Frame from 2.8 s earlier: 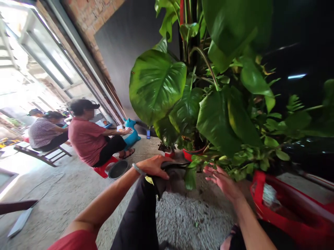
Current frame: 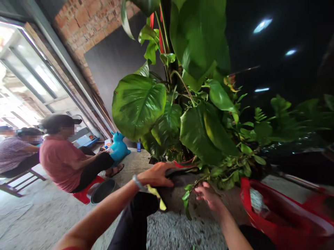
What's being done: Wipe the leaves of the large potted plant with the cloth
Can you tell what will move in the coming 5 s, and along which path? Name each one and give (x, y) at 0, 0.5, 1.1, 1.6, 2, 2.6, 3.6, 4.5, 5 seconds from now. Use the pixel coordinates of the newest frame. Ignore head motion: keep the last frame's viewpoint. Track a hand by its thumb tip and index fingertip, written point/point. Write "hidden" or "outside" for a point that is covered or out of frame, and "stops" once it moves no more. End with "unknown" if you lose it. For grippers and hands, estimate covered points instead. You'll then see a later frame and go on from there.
grey and yellow cloth: (175, 186) (198, 165) (184, 181) (170, 151) (214, 131) (163, 197) (158, 191) (182, 146) (199, 114)
left hand: (172, 188)/(181, 172) (192, 171)/(199, 158) (182, 182)/(190, 169) (169, 162)/(172, 147) (202, 149)/(206, 132) (164, 197)/(167, 187) (156, 200)/(159, 178) (155, 184)/(159, 177) (159, 165)/(161, 156)
right hand: (196, 187)/(195, 183) (198, 187)/(196, 181) (198, 186)/(197, 182) (197, 185)/(196, 181) (197, 184)/(195, 179) (196, 191)/(196, 189) (151, 226)/(165, 200) unknown

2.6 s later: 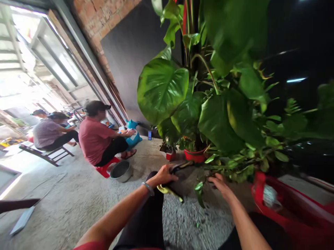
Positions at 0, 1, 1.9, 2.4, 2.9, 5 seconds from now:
grey and yellow cloth: (176, 178) (174, 171) (203, 131) (226, 99) (224, 104) (220, 108)
left hand: (177, 178)/(180, 170) (173, 177)/(175, 160) (171, 164)/(175, 159) (174, 150)/(176, 142) (175, 156)/(177, 143) (175, 159)/(178, 146)
right hand: (207, 177)/(208, 176) (169, 196)/(180, 179) unknown

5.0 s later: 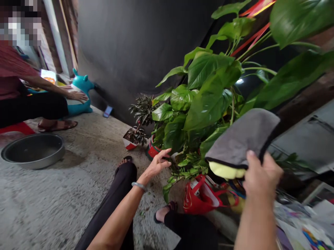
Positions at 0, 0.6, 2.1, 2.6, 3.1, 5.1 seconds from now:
grey and yellow cloth: (243, 144) (186, 147) (166, 161) (163, 165) (175, 170) (183, 164)
left hand: (171, 163)/(172, 150) (177, 176)/(184, 162) (163, 137)/(163, 140) (163, 138)/(162, 138) (163, 138)/(161, 140) (175, 146)/(175, 152)
right hand: (245, 151)/(240, 150) (195, 148)/(192, 146) (169, 154)/(169, 155) (167, 157)/(168, 158) (180, 160)/(181, 162) (188, 156)/(189, 158)

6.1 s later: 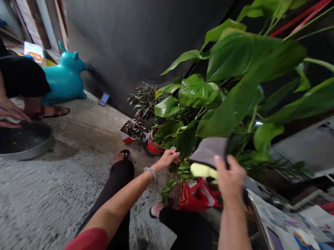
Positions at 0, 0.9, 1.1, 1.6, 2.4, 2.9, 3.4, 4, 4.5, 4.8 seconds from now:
grey and yellow cloth: (210, 157) (180, 199) (181, 194) (183, 184) (187, 169) (173, 187) (260, 167) (189, 184) (193, 215) (189, 221)
left hand: (182, 152)/(178, 159) (172, 144)/(170, 150) (163, 132)/(161, 133) (172, 139)/(168, 143) (170, 140)/(166, 143) (171, 141)/(167, 144) (172, 148)/(168, 150) (192, 224)/(190, 197) unknown
right hand: (218, 158)/(217, 162) (189, 206)/(191, 197) unknown

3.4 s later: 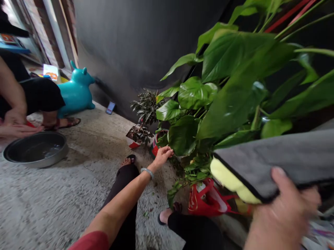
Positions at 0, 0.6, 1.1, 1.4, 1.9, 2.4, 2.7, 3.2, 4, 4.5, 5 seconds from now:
grey and yellow cloth: (266, 167) (193, 188) (198, 220) (194, 227) (209, 211) (244, 226) (270, 175) (286, 168) (204, 208) (203, 186) (203, 176)
left hand: (175, 151)/(172, 154) (198, 230)/(195, 202) unknown
right hand: (266, 165)/(281, 160) (196, 198)/(198, 183) outside/(180, 243) (212, 222)/(206, 214) (223, 178)/(217, 171) (225, 184)/(219, 179) (227, 192)/(221, 186) (207, 190)/(200, 182) (201, 177)/(197, 177) (211, 185)/(205, 185) (199, 180)/(191, 173)

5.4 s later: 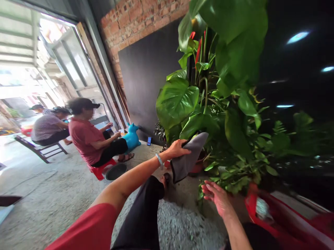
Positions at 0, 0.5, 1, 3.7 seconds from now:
grey and yellow cloth: (188, 157) (199, 163) (192, 171) (254, 144)
left hand: (191, 152)/(190, 143) (202, 153)/(196, 140) (186, 151)/(189, 139) (191, 158)/(196, 145)
right hand: (206, 183)/(205, 182) (193, 169)/(201, 167) (193, 174)/(201, 170) (226, 159)/(227, 156)

